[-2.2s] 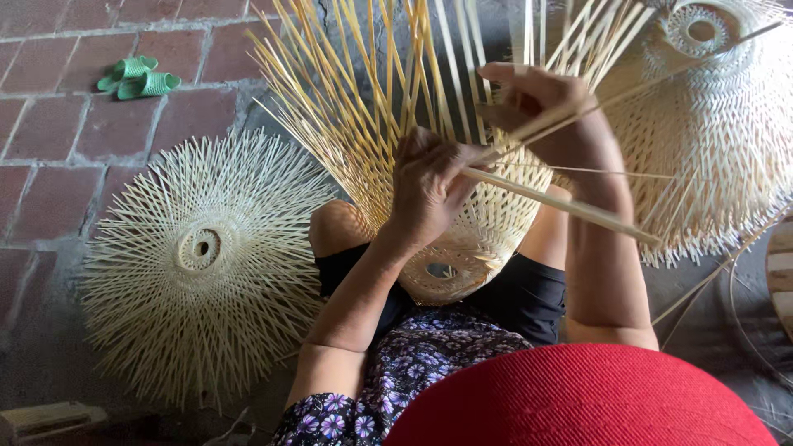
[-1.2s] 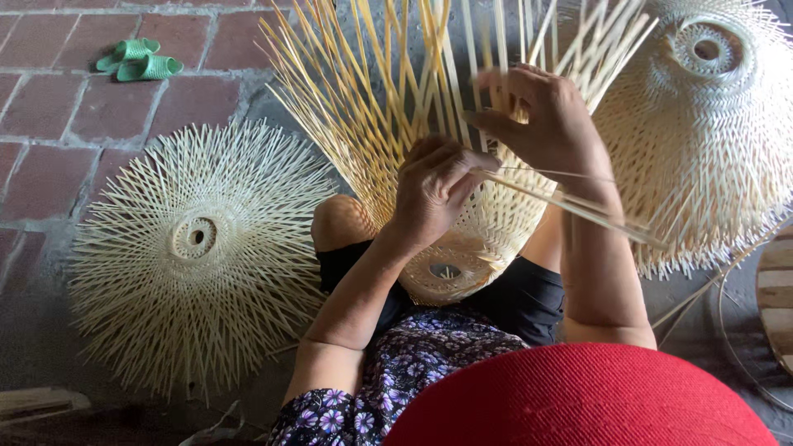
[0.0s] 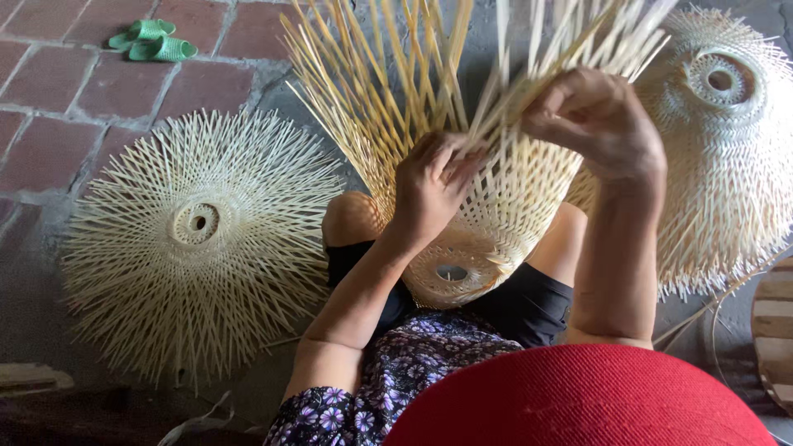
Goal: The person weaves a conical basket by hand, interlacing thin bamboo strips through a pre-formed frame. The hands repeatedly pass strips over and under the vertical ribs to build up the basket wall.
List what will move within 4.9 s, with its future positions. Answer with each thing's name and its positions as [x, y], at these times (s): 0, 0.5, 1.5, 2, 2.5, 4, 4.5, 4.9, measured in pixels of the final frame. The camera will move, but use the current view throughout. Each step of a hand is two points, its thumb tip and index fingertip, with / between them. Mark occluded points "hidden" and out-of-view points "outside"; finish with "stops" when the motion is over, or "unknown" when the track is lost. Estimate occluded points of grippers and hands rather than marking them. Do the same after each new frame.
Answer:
partly woven conical bamboo basket with long loose ribs: [466, 183] [466, 183] [457, 185] [486, 171] [507, 155] [460, 173] stops
left hand: [484, 159]/[474, 149] [460, 142]/[421, 103] [456, 167]/[445, 153] [445, 167]/[448, 156] [466, 164]/[470, 141] [484, 94]/[477, 39] [490, 95]/[493, 44] [459, 159]/[455, 138]
right hand: [521, 116]/[524, 115] [523, 82]/[534, 68] [487, 91]/[487, 87] [452, 120]/[443, 92] [520, 108]/[520, 100] [514, 84]/[516, 82] [515, 87]/[514, 79] [493, 91]/[492, 82]

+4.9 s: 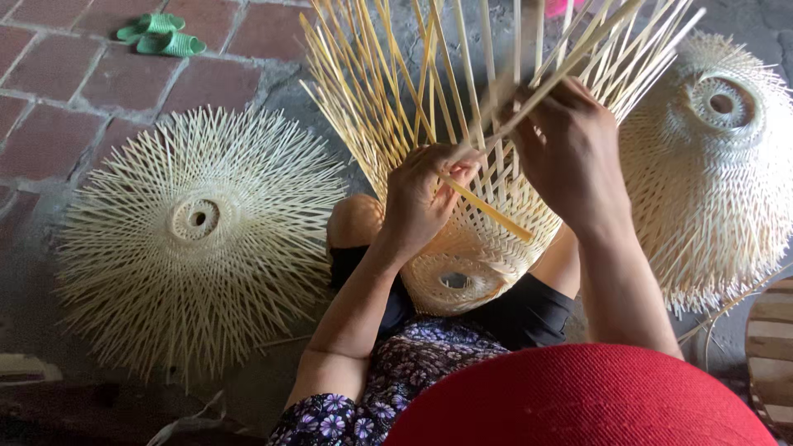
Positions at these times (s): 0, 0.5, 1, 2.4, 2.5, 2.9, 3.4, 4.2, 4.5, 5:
partly woven conical bamboo basket with long loose ribs: [473, 188] [465, 187] [468, 185] [495, 178] [496, 177] [497, 178] [493, 185] stops
left hand: [475, 177]/[474, 156] [462, 173]/[476, 167] [466, 163]/[450, 138] [510, 191]/[504, 170] [508, 184]/[501, 172] [515, 205]/[513, 171] [518, 207]/[523, 191] [511, 202]/[525, 176] [505, 189]/[521, 188] [515, 203]/[519, 191]
right hand: [515, 113]/[515, 104] [465, 127]/[474, 109] [495, 100]/[504, 75] [579, 145]/[583, 140] [581, 147]/[586, 137] [585, 139]/[581, 147] [545, 166]/[553, 153] [558, 139]/[574, 126] [554, 141]/[561, 134] [527, 154]/[539, 160]

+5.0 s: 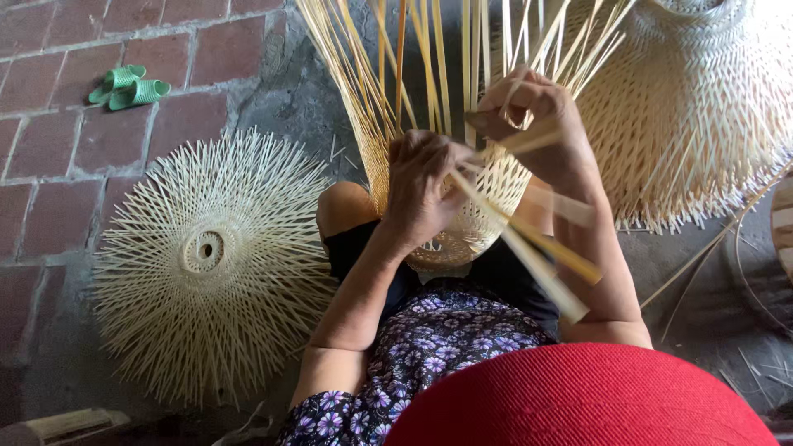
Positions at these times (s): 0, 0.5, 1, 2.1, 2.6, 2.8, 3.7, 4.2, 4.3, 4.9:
partly woven conical bamboo basket with long loose ribs: [449, 161] [448, 161] [443, 161] [446, 155] [439, 159] [442, 161] [433, 156] [453, 136] [453, 139] [413, 147]
left hand: [476, 175]/[473, 164] [474, 183]/[467, 161] [477, 168]/[462, 148] [465, 168]/[465, 160] [461, 160]/[451, 146] [468, 150]/[449, 133] [439, 157]/[438, 167] [427, 150]/[387, 104] [422, 139]/[388, 98] [440, 148]/[427, 123]
right hand: [473, 120]/[487, 123] [478, 113]/[491, 116] [545, 130]/[547, 110] [466, 121]/[479, 97] [520, 108]/[524, 98] [488, 90]/[514, 64] [454, 123]/[463, 117] [479, 108]/[478, 91] [471, 114]/[477, 90] [500, 78]/[513, 42]

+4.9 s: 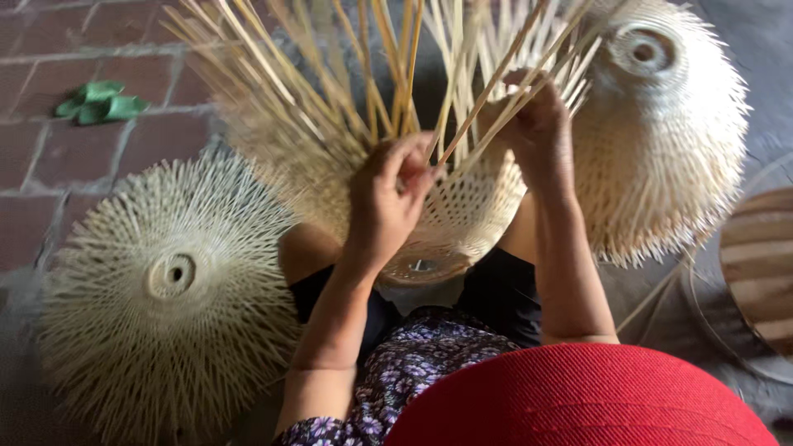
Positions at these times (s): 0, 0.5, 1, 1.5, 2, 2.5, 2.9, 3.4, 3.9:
partly woven conical bamboo basket with long loose ribs: [415, 167] [430, 181] [430, 182] [428, 180] [428, 181] [429, 179] [423, 182] [425, 183] [430, 183]
left hand: [441, 169]/[431, 145] [458, 178]/[435, 135] [462, 178]/[450, 170] [455, 175]/[450, 163] [459, 166]/[449, 155] [449, 170]/[445, 158] [456, 167]/[450, 160] [451, 165]/[438, 157] [448, 169]/[441, 159]
right hand: [494, 112]/[506, 83] [492, 98]/[499, 91] [475, 107]/[475, 102] [520, 96]/[509, 101] [517, 141]/[519, 134] [482, 86]/[478, 86] [484, 112]/[477, 105] [503, 136]/[500, 131] [447, 95]/[453, 92]

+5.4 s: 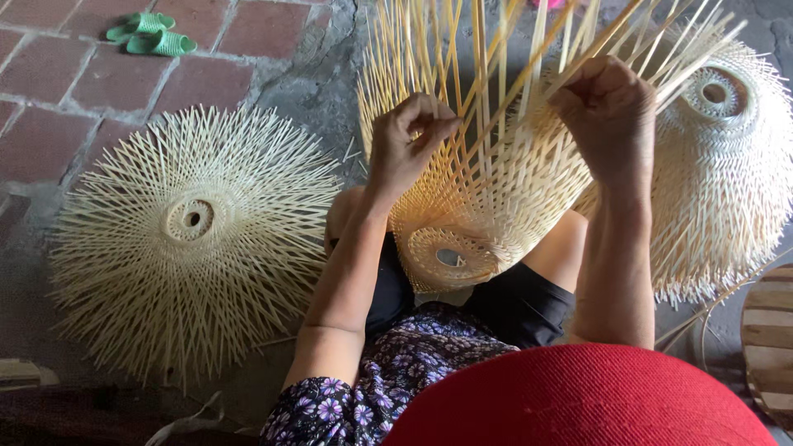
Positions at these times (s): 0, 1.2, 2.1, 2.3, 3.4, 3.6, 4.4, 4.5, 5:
left hand: [455, 119]/[449, 121] [515, 177]/[507, 164] [493, 176]/[493, 147] [504, 179]/[504, 153] [492, 168]/[504, 157] [487, 168]/[501, 168] [490, 163]/[484, 130] [494, 159]/[485, 151] [440, 107]/[426, 99]
right hand: [559, 92]/[564, 89] [582, 113]/[566, 107] [549, 93]/[563, 84] [537, 102]/[546, 88] [527, 91]/[530, 82] [530, 95]/[531, 85] [535, 114]/[549, 136] [550, 114]/[554, 121] [537, 84]/[533, 86]

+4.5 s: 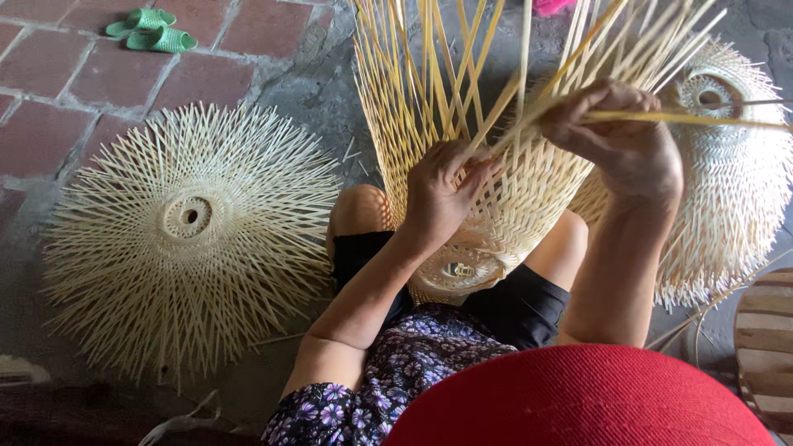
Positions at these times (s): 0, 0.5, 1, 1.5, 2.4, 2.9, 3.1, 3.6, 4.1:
partly woven conical bamboo basket with long loose ribs: [481, 176] [479, 176] [461, 167] [481, 174] stops
left hand: [494, 164]/[485, 156] [441, 110]/[427, 102] [498, 137]/[495, 138] [504, 181]/[506, 146] [513, 187]/[506, 166] [508, 191]/[508, 175] [505, 191]/[505, 180] [506, 186]/[499, 174] [499, 179]/[504, 170]
right hand: [551, 120]/[555, 128] [538, 91]/[534, 93] [607, 110]/[599, 110] [587, 126]/[590, 126] [577, 168]/[581, 170] [550, 125]/[561, 118] [546, 126]/[548, 124] [563, 158]/[566, 136] [554, 115]/[582, 80]

